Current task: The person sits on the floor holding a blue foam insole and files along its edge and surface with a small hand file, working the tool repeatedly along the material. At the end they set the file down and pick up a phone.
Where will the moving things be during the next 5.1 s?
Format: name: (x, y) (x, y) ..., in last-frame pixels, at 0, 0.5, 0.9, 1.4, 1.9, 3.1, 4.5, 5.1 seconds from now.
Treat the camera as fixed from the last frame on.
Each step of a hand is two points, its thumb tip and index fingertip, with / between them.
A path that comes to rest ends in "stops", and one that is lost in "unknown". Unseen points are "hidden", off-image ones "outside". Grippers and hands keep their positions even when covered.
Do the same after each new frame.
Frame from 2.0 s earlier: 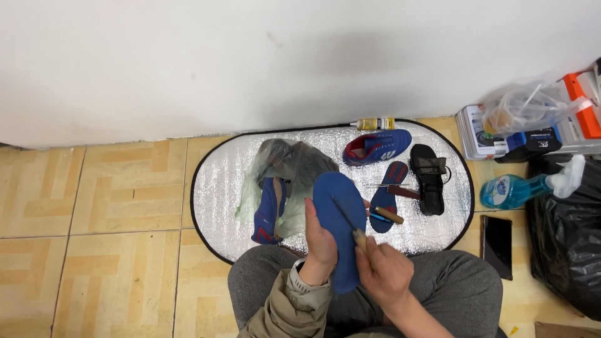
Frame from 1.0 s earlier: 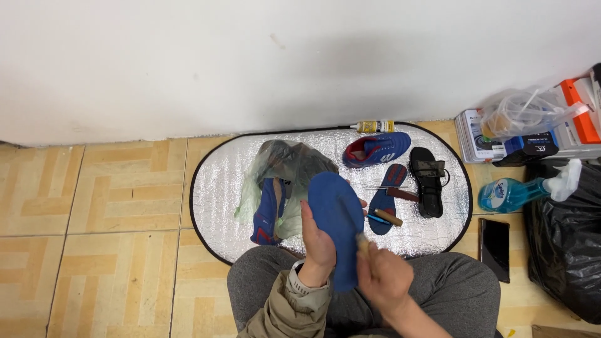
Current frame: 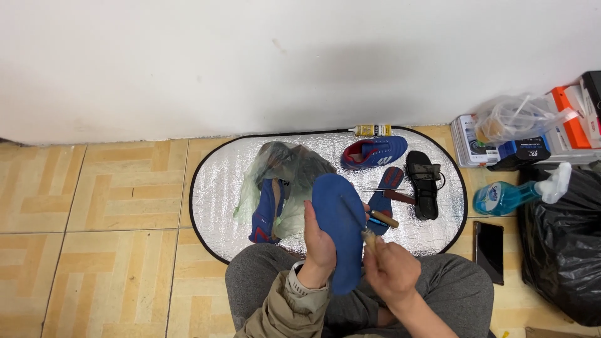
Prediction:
blue foam insole: (342, 230) (347, 246) (365, 274) (367, 284) (363, 280) (364, 274) stops
small hand file with wooden handle: (365, 232) (409, 216) (403, 203) (403, 213) (398, 221) (394, 235) (397, 209) (390, 225)
left hand: (305, 202)/(349, 196) (315, 200)/(366, 204) (336, 215)/(392, 228) (342, 221)/(398, 233) (336, 218)/(392, 229) (337, 216)/(388, 225) (338, 220)/(391, 221) (331, 222)/(385, 219)
right hand: (372, 244)/(376, 240) (423, 229)/(425, 215) (431, 189)/(415, 185) (430, 195)/(412, 198) (429, 202)/(406, 205) (422, 221)/(404, 219) (422, 202)/(410, 196) (417, 216)/(403, 211)

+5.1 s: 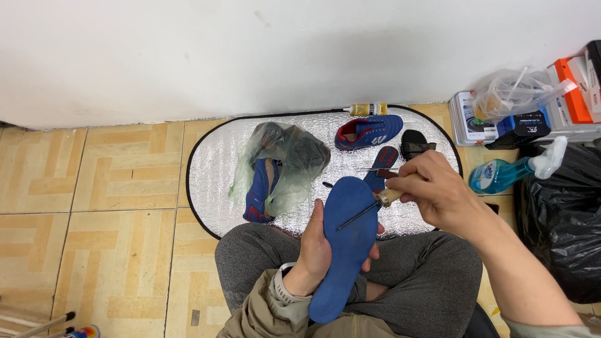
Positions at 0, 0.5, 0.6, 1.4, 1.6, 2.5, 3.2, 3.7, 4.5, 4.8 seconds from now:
blue foam insole: (347, 247) (347, 251) (344, 248) (349, 253) (346, 250) (344, 257) (343, 264) (341, 262) (338, 256) (339, 254)
small hand file with wooden handle: (377, 202) (385, 194) (374, 202) (381, 191) (386, 192) (394, 185) (385, 190) (391, 186) (385, 199) (378, 212)
left hand: (316, 198)/(371, 196) (316, 202)/(370, 198) (315, 200)/(369, 198) (315, 207)/(372, 211) (313, 205)/(367, 204) (325, 199)/(374, 204) (329, 202)/(382, 220) (327, 200)/(378, 213) (315, 201)/(367, 203) (313, 202)/(366, 206)
right hand: (405, 192)/(390, 186) (413, 182)/(398, 177) (402, 185)/(389, 188) (410, 179)/(395, 175) (417, 181)/(401, 177) (425, 170)/(407, 167) (422, 163)/(393, 172) (432, 165)/(401, 168) (422, 184)/(398, 184) (407, 199)/(388, 196)

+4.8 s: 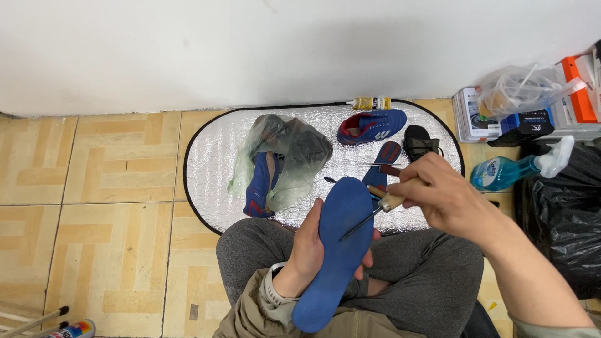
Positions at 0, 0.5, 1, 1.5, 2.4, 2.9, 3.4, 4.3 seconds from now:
blue foam insole: (341, 251) (345, 252) (346, 252) (348, 251) (346, 249) (345, 249) (343, 249) (329, 228)
small hand file with wooden handle: (379, 208) (383, 198) (389, 188) (390, 184) (392, 193) (391, 197) (383, 203) (419, 188)
left hand: (315, 198)/(368, 203) (319, 200)/(372, 200) (322, 199)/(373, 199) (322, 197)/(374, 195) (317, 200)/(368, 193) (317, 202)/(368, 205) (314, 204)/(367, 211) (293, 192)/(342, 179)
right hand: (409, 195)/(390, 192) (414, 182)/(395, 182) (420, 174)/(402, 173) (417, 174)/(404, 170) (418, 184)/(406, 178) (420, 191)/(408, 185) (409, 196)/(398, 189) (433, 199)/(424, 192)

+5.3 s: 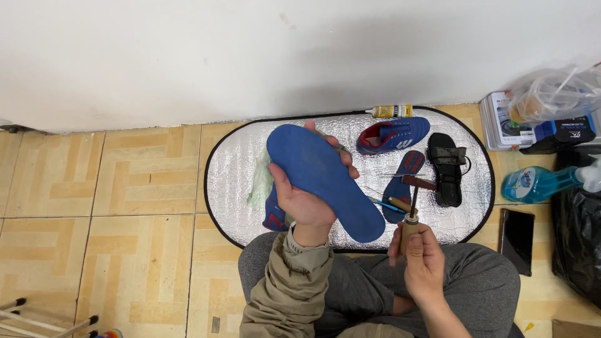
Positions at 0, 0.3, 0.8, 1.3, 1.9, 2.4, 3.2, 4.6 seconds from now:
blue foam insole: (325, 180) (330, 171) (348, 166) (313, 159) (320, 161) (325, 165) (330, 166) (353, 171)
small hand file with wooden handle: (411, 218) (382, 221) (421, 185) (409, 198) (361, 223) (363, 225) (365, 227) (369, 226)
left hand: (271, 163)/(309, 124) (276, 156)/(309, 111) (355, 209)/(354, 173) (293, 169)/(337, 160) (310, 183)/(341, 154) (314, 187)/(347, 168) (315, 189)/(351, 167) (338, 198)/(373, 190)
right hand: (414, 235)/(400, 226) (392, 235)/(371, 227) (430, 202)/(409, 194) (409, 219)/(410, 201) (369, 246)/(377, 229) (371, 248)/(375, 231) (372, 248)/(381, 236) (375, 245)/(387, 229)

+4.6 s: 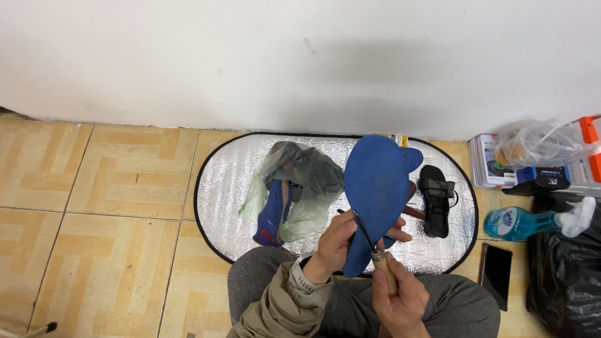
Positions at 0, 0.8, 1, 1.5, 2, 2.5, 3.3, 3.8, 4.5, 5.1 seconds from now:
blue foam insole: (374, 200) (374, 205) (382, 206) (372, 206) (387, 208) (379, 207) (354, 193) (365, 227) (366, 243) (368, 246)
small hand file with wooden handle: (376, 253) (376, 261) (379, 248) (374, 265) (381, 247) (377, 255) (391, 264) (415, 216) (410, 201) (403, 205)
left hand: (357, 225)/(391, 221) (358, 227)/(393, 222) (366, 228)/(399, 217) (359, 223)/(393, 219) (369, 236)/(404, 225) (367, 229)/(404, 223) (342, 208)/(370, 193) (343, 222)/(372, 238) (338, 234)/(380, 232) (339, 237)/(382, 235)
right hand: (380, 273)/(393, 258) (378, 281)/(391, 268) (383, 268)/(395, 254) (376, 285)/(391, 271) (384, 265)/(395, 252) (379, 274)/(392, 262) (392, 284)/(405, 272) (441, 211)/(430, 202) (453, 193)/(415, 186) (441, 208)/(405, 190)

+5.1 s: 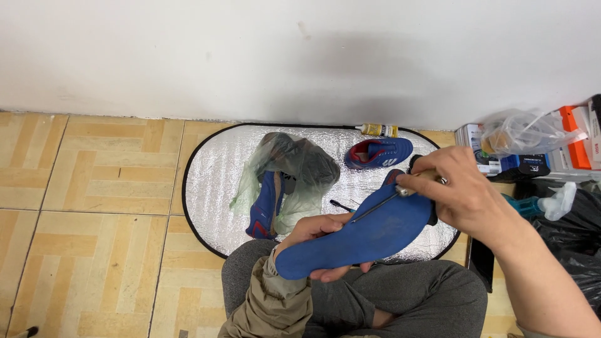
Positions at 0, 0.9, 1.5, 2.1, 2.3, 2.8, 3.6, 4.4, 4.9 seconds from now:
blue foam insole: (364, 235) (363, 232) (366, 231) (367, 229) (368, 230) (368, 232) (371, 227) stops
small hand file with wooden handle: (397, 193) (410, 188) (403, 194) (409, 186) (410, 189) (405, 194) (422, 188) (417, 204) (421, 195)
left hand: (336, 227)/(378, 223) (340, 227)/(375, 226) (350, 223)/(376, 239) (350, 221)/(376, 242) (350, 222)/(374, 244) (352, 222)/(368, 250) (351, 221)/(377, 240) (359, 221)/(386, 241) (354, 223)/(379, 245)
right hand: (434, 195)/(400, 178) (453, 184)/(416, 176) (441, 191)/(407, 179) (449, 184)/(412, 173) (445, 183)/(412, 175) (442, 192)/(410, 182) (455, 182)/(429, 175) (448, 205)/(423, 193) (452, 195)/(427, 185)

